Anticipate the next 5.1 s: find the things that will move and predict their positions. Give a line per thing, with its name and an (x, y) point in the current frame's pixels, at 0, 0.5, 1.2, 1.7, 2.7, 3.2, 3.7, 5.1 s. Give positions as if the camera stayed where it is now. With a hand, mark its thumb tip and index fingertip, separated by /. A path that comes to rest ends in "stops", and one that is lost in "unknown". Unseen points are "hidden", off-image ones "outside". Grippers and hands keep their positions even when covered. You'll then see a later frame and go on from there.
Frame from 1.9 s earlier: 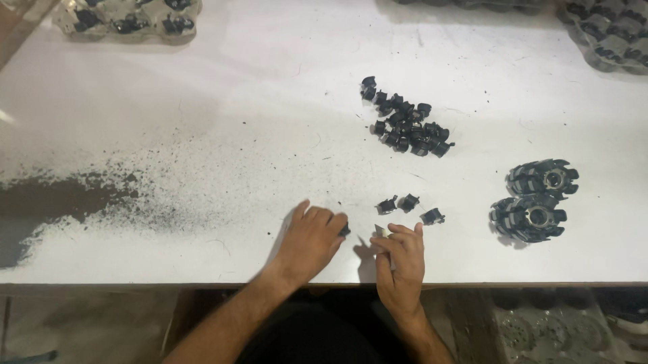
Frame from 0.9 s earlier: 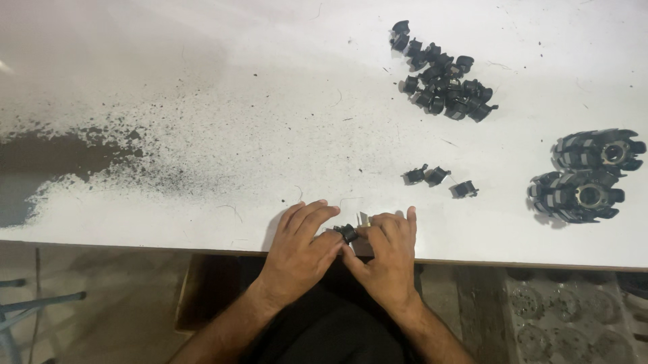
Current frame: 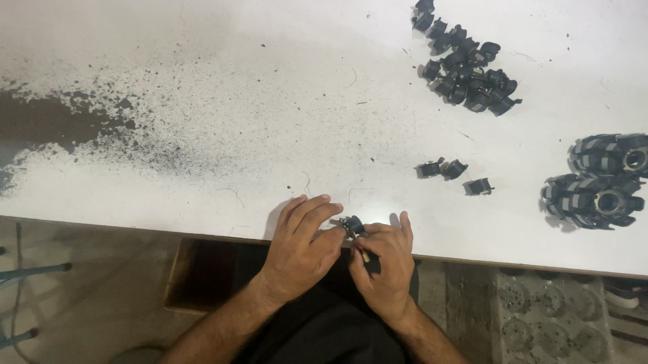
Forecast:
small blade with taped handle: (360, 250) (359, 249) (357, 247) (361, 234) (360, 214) (347, 246) (348, 244) (475, 217)
small black coil bobbin: (352, 226) (351, 226) (350, 225) (348, 222) (341, 231) (343, 232) (342, 231) (411, 107)
left hand: (342, 239)/(340, 234) (341, 237)/(340, 232) (339, 235)/(341, 228) (334, 234)/(334, 221) (323, 234)/(322, 228) (328, 242)/(325, 239) (329, 244)/(327, 238) (389, 139)/(392, 93)
right hand: (355, 249)/(361, 242) (353, 249)/(359, 242) (354, 247)/(357, 242) (362, 244)/(359, 238) (342, 247)/(351, 224) (347, 256)/(354, 250) (343, 256)/(347, 249) (440, 207)/(471, 175)

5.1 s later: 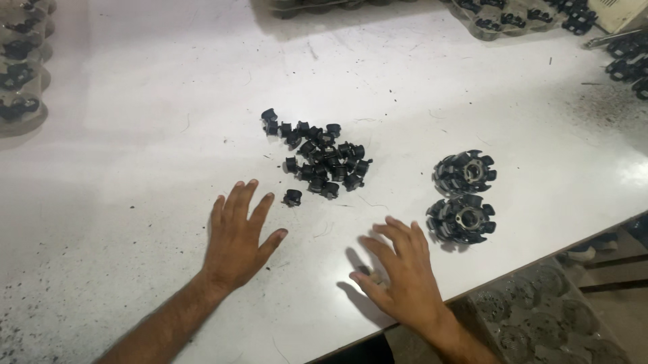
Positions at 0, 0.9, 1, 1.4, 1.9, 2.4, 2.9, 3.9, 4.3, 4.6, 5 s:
pile of black coil bobbins: (323, 158) (322, 171) (320, 158) (325, 151) (333, 137) (350, 141) (396, 136) (463, 140) (455, 143) (460, 140) (515, 138)
left hand: (285, 233)/(270, 194) (258, 193)/(237, 171) (244, 160)/(218, 134) (285, 109)/(280, 96) (323, 144)/(317, 97) (359, 125)/(351, 101) (411, 128)/(402, 92) (463, 119)/(456, 100) (370, 205)/(372, 160) (425, 182)/(436, 125) (501, 172)/(515, 115)
right hand: (349, 277)/(360, 237) (284, 172)/(294, 140) (301, 201)/(297, 155) (297, 196)/(286, 170) (338, 215)/(317, 169) (370, 180)/(341, 151) (495, 171)/(503, 141) (545, 194)/(558, 186) (542, 195)/(558, 185) (546, 193)/(559, 185) (547, 198)/(559, 189)

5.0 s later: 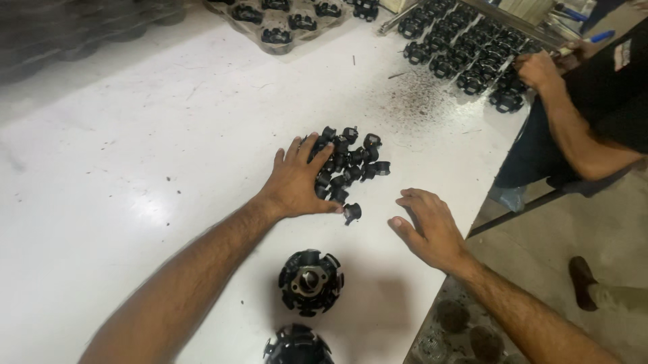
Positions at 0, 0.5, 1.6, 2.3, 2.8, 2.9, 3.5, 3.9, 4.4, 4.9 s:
pile of black coil bobbins: (343, 164) (346, 150) stops
stack of black stator cores: (299, 350) (299, 350) (267, 249) (196, 218) stops
left hand: (342, 214)/(331, 143) (309, 168)/(301, 138) outside outside outside outside outside outside outside outside
right hand: (394, 223)/(402, 203) (388, 211)/(396, 194) (242, 288)/(280, 208) outside outside outside outside outside outside outside

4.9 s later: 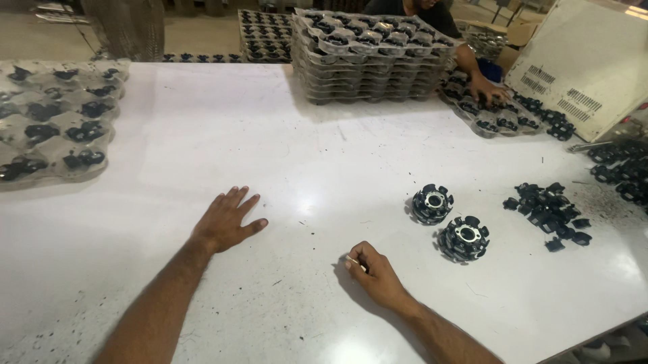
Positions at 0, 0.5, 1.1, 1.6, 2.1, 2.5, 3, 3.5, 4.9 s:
small blade with taped handle: (355, 262) (352, 255) (346, 253) (353, 253) (346, 252) (346, 257) (344, 257) (345, 259) (339, 260)
left hand: (280, 218)/(266, 185) (259, 341)/(250, 280) outside/(102, 319) outside/(267, 347) outside outside outside outside outside
right hand: (345, 259)/(350, 262) (343, 258)/(343, 247) (340, 260)/(342, 252) (346, 261)/(347, 256) (342, 261)/(345, 257) (337, 264)/(343, 259) (339, 264)/(346, 260) (340, 267)/(345, 263) (333, 267)/(338, 260)

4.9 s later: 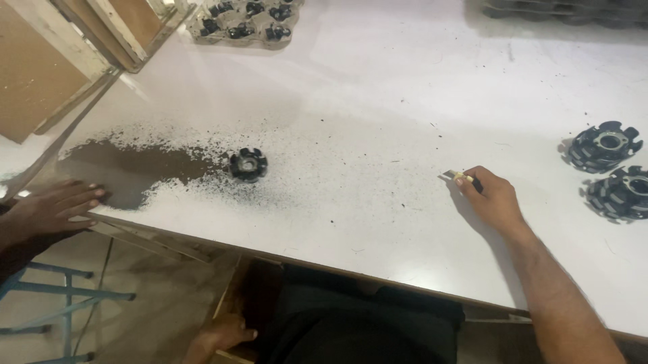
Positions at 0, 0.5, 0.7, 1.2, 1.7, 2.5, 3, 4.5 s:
small blade with taped handle: (461, 177) (461, 175) (462, 178) (468, 182) (436, 280) (399, 284) stops
black stator core with metal hub: (248, 165) (326, 161) (333, 184) (375, 256) (377, 270) (380, 282) (377, 279) (382, 281)
left hand: (272, 323)/(257, 325) (316, 139)/(307, 121) (332, 186)/(312, 152) (386, 279)/(388, 217) (380, 279)/(392, 261) (382, 271)/(382, 261) (381, 274)/(382, 263) (388, 275)/(384, 267)
right hand: (453, 177)/(460, 175) (454, 172)/(460, 172) (456, 177)/(461, 175) (468, 187)/(472, 184) (430, 283)/(442, 275) (394, 288)/(403, 281) (392, 284)/(399, 276) (398, 282)/(404, 275)

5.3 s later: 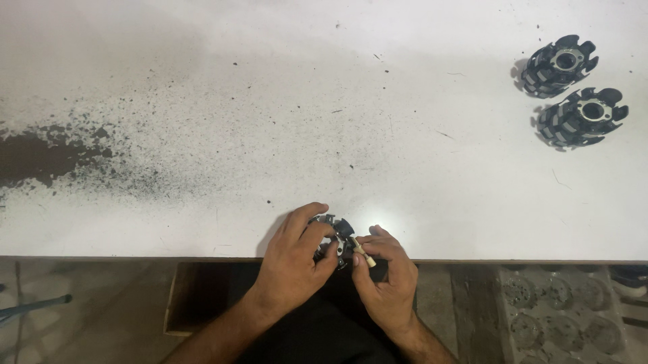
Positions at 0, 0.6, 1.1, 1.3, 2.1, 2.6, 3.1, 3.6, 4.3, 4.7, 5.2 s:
small blade with taped handle: (362, 253) (359, 257) (356, 257) (355, 256) (357, 255) (346, 243) (344, 243) (355, 240) (367, 234) (367, 232) (355, 235)
black stator core with metal hub: (330, 241) (329, 243) (330, 241) (329, 241) (330, 239) (326, 234) (320, 229) (326, 237) (328, 235) (329, 235) (329, 240)
left hand: (337, 247)/(330, 232) (333, 243)/(329, 232) (333, 243)/(328, 234) (333, 243)/(328, 236) (333, 241)/(329, 233) (327, 238)/(324, 229) (318, 235)/(314, 226) (281, 213)/(275, 205) (187, 219)/(177, 217) (296, 235)/(290, 209) (325, 229)/(324, 219)
right hand: (356, 254)/(365, 245) (352, 258)/(360, 249) (349, 257)/(356, 250) (349, 256)/(355, 249) (351, 255)/(358, 248) (343, 253)/(351, 245) (340, 251)/(348, 243) (349, 241)/(358, 237) (362, 234)/(370, 229) (364, 232)/(371, 226) (349, 237)/(358, 231)

